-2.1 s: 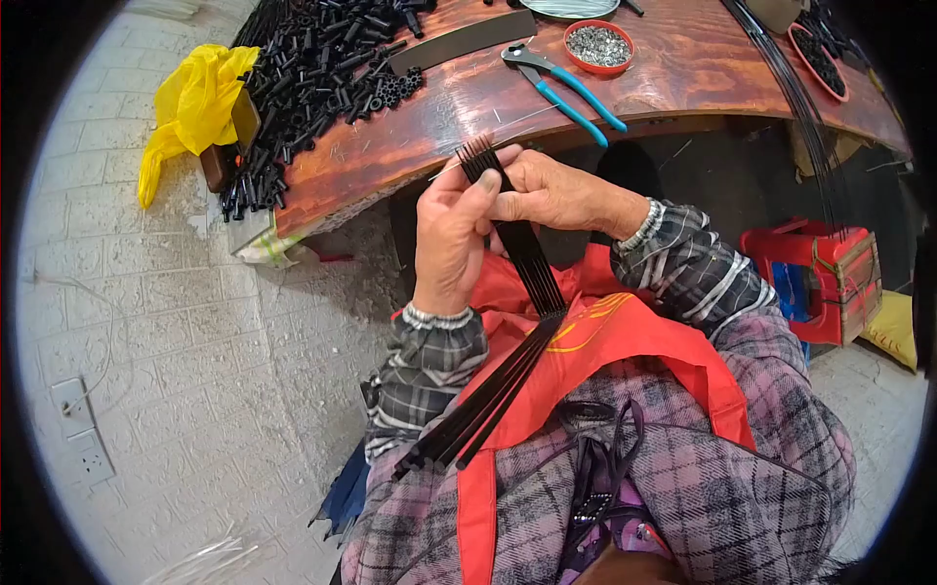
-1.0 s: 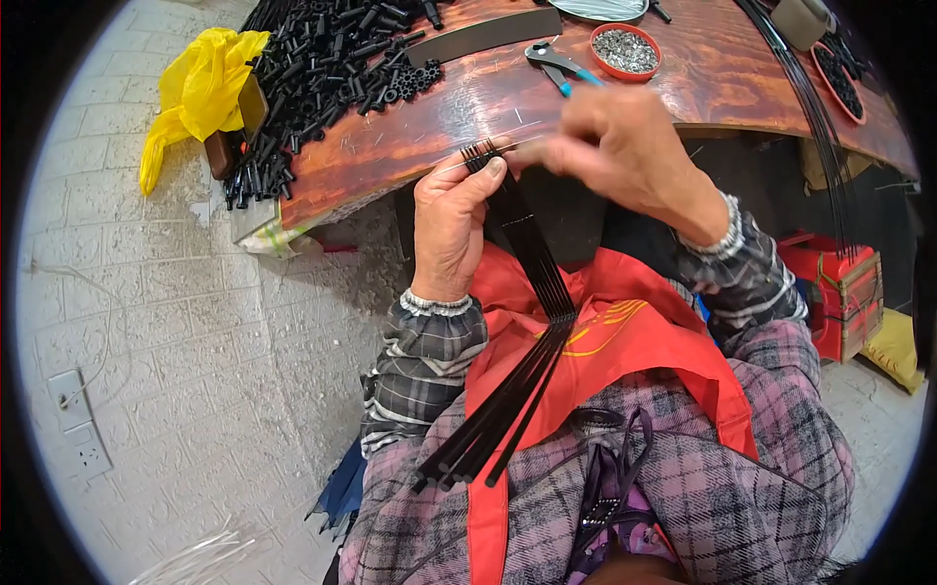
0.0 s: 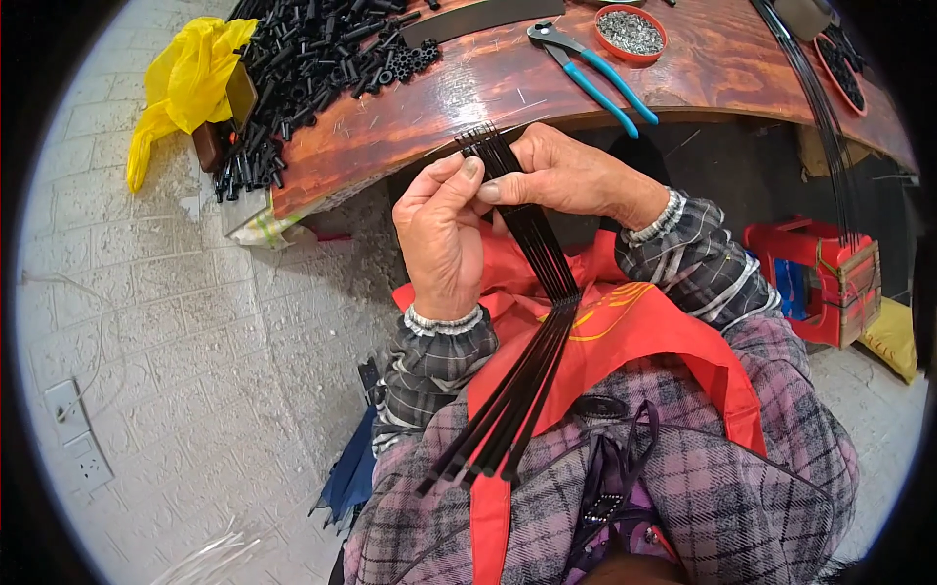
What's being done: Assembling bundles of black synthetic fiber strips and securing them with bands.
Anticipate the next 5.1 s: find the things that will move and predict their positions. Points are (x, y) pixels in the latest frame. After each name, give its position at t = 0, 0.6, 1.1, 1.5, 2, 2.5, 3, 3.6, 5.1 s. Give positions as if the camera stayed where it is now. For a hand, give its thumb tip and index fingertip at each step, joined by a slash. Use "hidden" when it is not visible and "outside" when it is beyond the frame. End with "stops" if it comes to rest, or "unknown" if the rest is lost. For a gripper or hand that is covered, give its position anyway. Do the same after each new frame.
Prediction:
bundle of thin black ribs: (556, 278) (548, 272) (549, 280) (542, 256) (548, 269) (555, 266) (563, 267) (564, 267) (558, 261)
short black plastic notched hub: hidden hidden hidden hidden hidden (297, 132) (447, 119) (457, 113) (458, 105)
black plastic flanged sleeve: hidden hidden hidden hidden (291, 174) (334, 159) (402, 142) (413, 136) (423, 145)
left hand: (479, 177)/(474, 167) (475, 180)/(476, 159) (300, 112)/(299, 108) (319, 88)/(314, 85) (297, 153)/(290, 162) (322, 136)/(315, 140) (440, 131)/(440, 104) (456, 132)/(450, 99) (471, 127)/(465, 116)
right hand: (497, 208)/(499, 220) (501, 193)/(497, 199) (510, 205)/(512, 227) (506, 181)/(508, 203) (511, 189)/(515, 214) (501, 192)/(502, 206) (506, 189)/(506, 202) (507, 184)/(506, 197) (502, 153)/(525, 161)

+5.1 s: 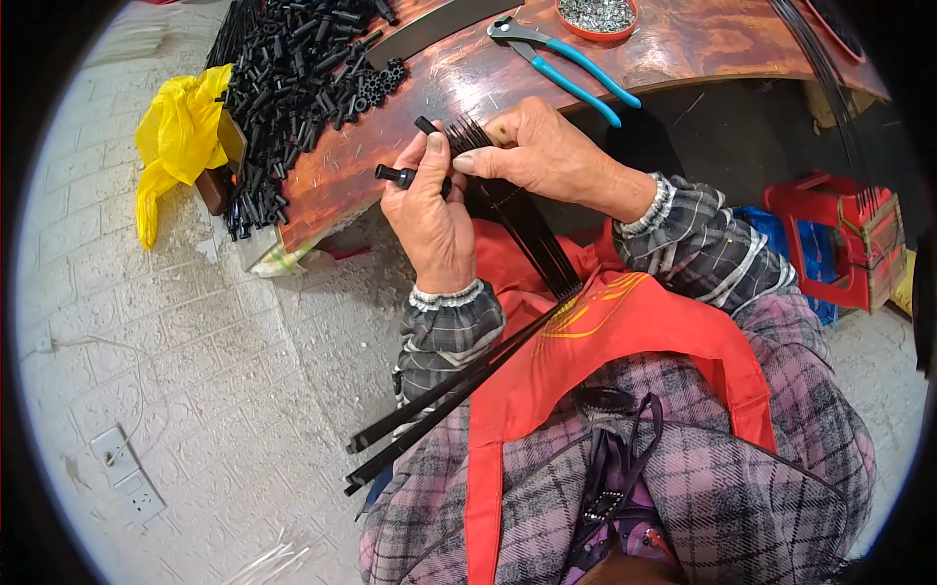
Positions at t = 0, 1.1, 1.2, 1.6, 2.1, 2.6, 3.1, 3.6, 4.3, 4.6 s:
short black plastic notched hub: (430, 132) (433, 134) (430, 134) (432, 140) (434, 144) (431, 141) (430, 143) (425, 147) (448, 131) (449, 126)
black plastic flanged sleeve: (404, 177) (402, 185) (399, 186) (403, 192) (403, 192) (401, 192) (402, 191) (396, 197) (423, 182) (397, 189)
left hand: (446, 152)/(440, 140) (432, 163)/(429, 145) (431, 162)/(425, 139) (431, 172)/(427, 140) (430, 167)/(414, 129) (431, 164)/(418, 136) (420, 174)/(413, 134) (423, 173)/(404, 137) (461, 175)/(440, 126) (397, 183)/(405, 161)
right hand: (482, 171)/(509, 173) (475, 178)/(503, 194) (472, 174)/(498, 195) (475, 183)/(503, 199) (480, 183)/(511, 200) (478, 175)/(505, 200) (482, 172)/(504, 199) (475, 176)/(469, 166) (483, 160)/(457, 149) (486, 156)/(465, 153)

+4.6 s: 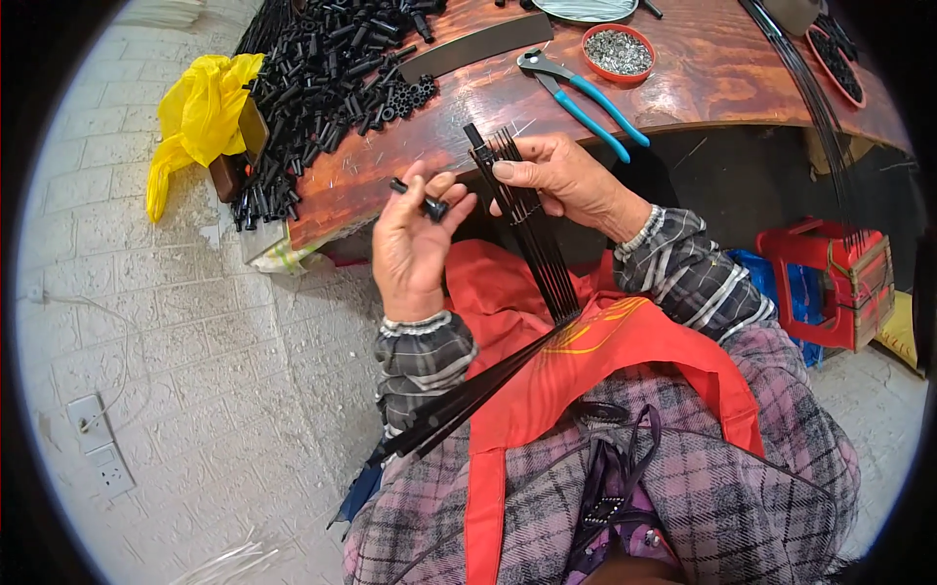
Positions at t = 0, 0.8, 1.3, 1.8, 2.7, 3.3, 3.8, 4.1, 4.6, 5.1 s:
black plastic flanged sleeve: (420, 199) (451, 115) (461, 117) (455, 119) (467, 134) (467, 138) (459, 142) (458, 146) (454, 148) (447, 146)
left hand: (422, 192)/(430, 173) (458, 122)/(470, 103) (473, 123)/(474, 100) (454, 133)/(470, 98) (485, 181)/(459, 95) (491, 180)/(479, 110) (486, 181)/(456, 111) (483, 194)/(454, 115) (473, 210)/(419, 133) (464, 200)/(399, 131)
right hand: (511, 177)/(490, 173) (513, 179)/(503, 186) (510, 181)/(498, 180) (512, 183)/(500, 185) (515, 181)/(505, 188) (509, 184)/(498, 188) (503, 186)/(492, 195) (499, 194)/(485, 194) (497, 204)/(481, 197) (495, 201)/(471, 194)

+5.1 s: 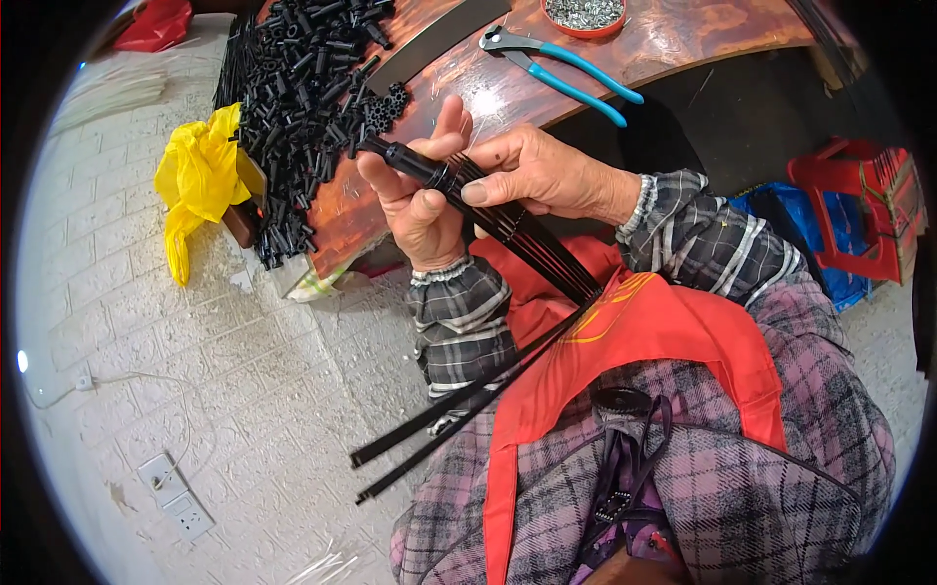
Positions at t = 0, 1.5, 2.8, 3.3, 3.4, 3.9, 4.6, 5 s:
bundle of thin black ribs: (568, 273) (463, 220) (461, 212) (455, 210) (456, 211) (449, 223) (441, 230) (441, 220)
black plastic flanged sleeve: (416, 165) (378, 163) (382, 157) (362, 150) (364, 152) (363, 171) stops
left hand: (450, 213)/(363, 166) (412, 185)/(404, 167) (409, 184)/(404, 158) (388, 175)/(383, 165) (390, 177)/(385, 164) (384, 192)/(396, 176) (367, 201)/(392, 174) (370, 204)/(391, 173)
right hand: (482, 206)/(459, 201) (455, 203)/(502, 194) (450, 190)/(499, 197) (435, 180)/(459, 187) (438, 183)/(460, 186) (426, 197)/(450, 197) stops

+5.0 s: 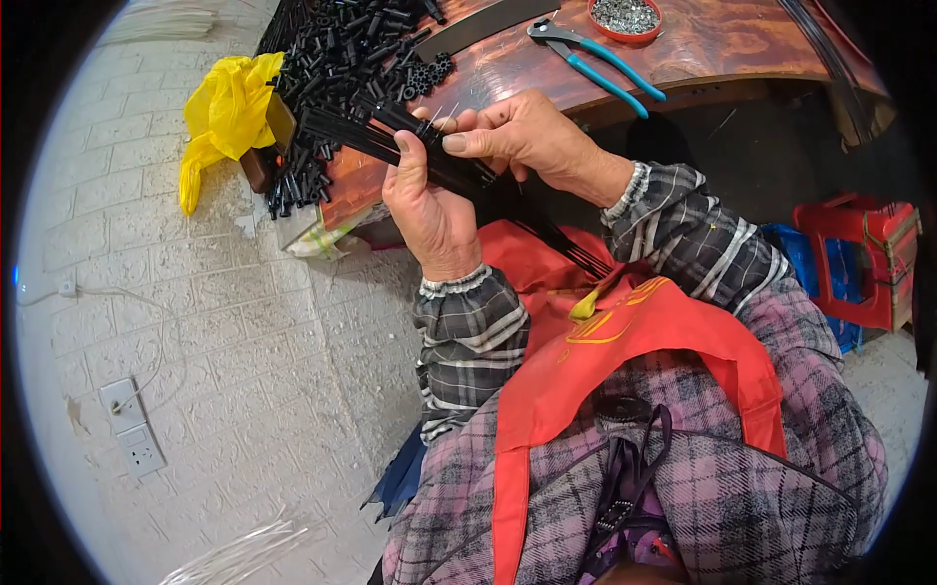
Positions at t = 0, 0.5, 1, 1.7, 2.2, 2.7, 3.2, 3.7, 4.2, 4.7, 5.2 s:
bundle of thin black ribs: (468, 175) (465, 179) (473, 178) (484, 196) (473, 183) (471, 179) (474, 178) (461, 192) (459, 189) (466, 180) (468, 173)
black plastic flanged sleeve: (404, 121) (409, 122) (414, 122) (424, 145) (416, 137) (418, 138) (417, 140) (393, 156) (394, 145) (411, 140) (417, 132)
blue-handled pliers: (590, 58) (590, 58) (590, 58) (590, 58) (590, 58) (590, 58) (590, 58) (576, 50) (556, 143) (527, 133) (525, 113)
left hand: (407, 146)/(431, 125) (405, 147)/(434, 123) (410, 159)/(447, 125) (419, 175)/(475, 132) (409, 174)/(457, 123) (412, 170)/(462, 122) (411, 172)/(454, 112) (393, 192)/(436, 130) (373, 181)/(454, 119) (393, 165)/(483, 116) (391, 168)/(484, 111)
right hand: (463, 154)/(481, 165) (467, 157)/(498, 171) (475, 164)/(506, 169) (496, 193)/(486, 186) (485, 171)/(474, 145) (475, 143)/(500, 161) (494, 149)/(497, 139) (594, 113)/(578, 63) (602, 166)/(581, 142) (581, 145)/(530, 101) (573, 111)/(548, 81)

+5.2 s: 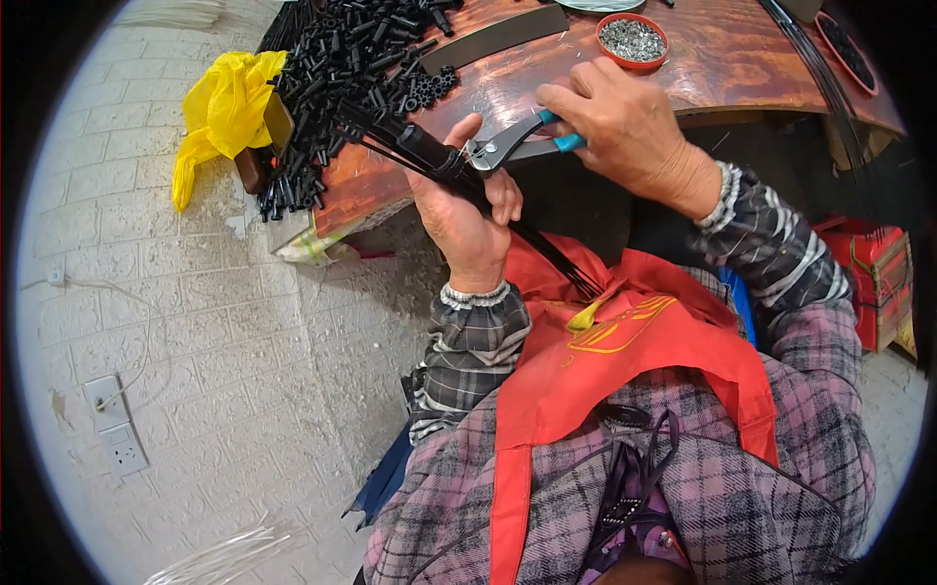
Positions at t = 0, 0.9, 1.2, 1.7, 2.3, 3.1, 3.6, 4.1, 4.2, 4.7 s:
bundle of thin black ribs: (471, 192) (477, 207) (481, 205) (475, 202) (484, 193) (473, 196) (470, 197) (471, 207) (474, 212) (464, 206)
black plastic flanged sleeve: (423, 146) (440, 169) (448, 167) (430, 157) (439, 149) (426, 156) (423, 160) (426, 170) (430, 176) (421, 173)
blue-handled pliers: (533, 136) (562, 175) (569, 182) (554, 178) (555, 141) (536, 137) (534, 153) (544, 130) (559, 154) (584, 181)
left hand: (395, 181)/(491, 129) (526, 206)/(525, 162) (528, 212)/(525, 148) (399, 185)/(516, 141) (406, 176)/(524, 137) (388, 196)/(487, 124) (388, 196)/(488, 133) (418, 224)/(473, 137) (469, 221)/(473, 142) (490, 196)/(485, 152)
right hand: (578, 135)/(557, 104) (643, 219)/(620, 177) (643, 241)/(625, 216) (603, 206)/(610, 185) (634, 155)/(632, 135) (610, 148)/(565, 101) (583, 163)/(577, 125) (604, 153)/(580, 117) (648, 209)/(615, 184) (666, 171)/(651, 155)

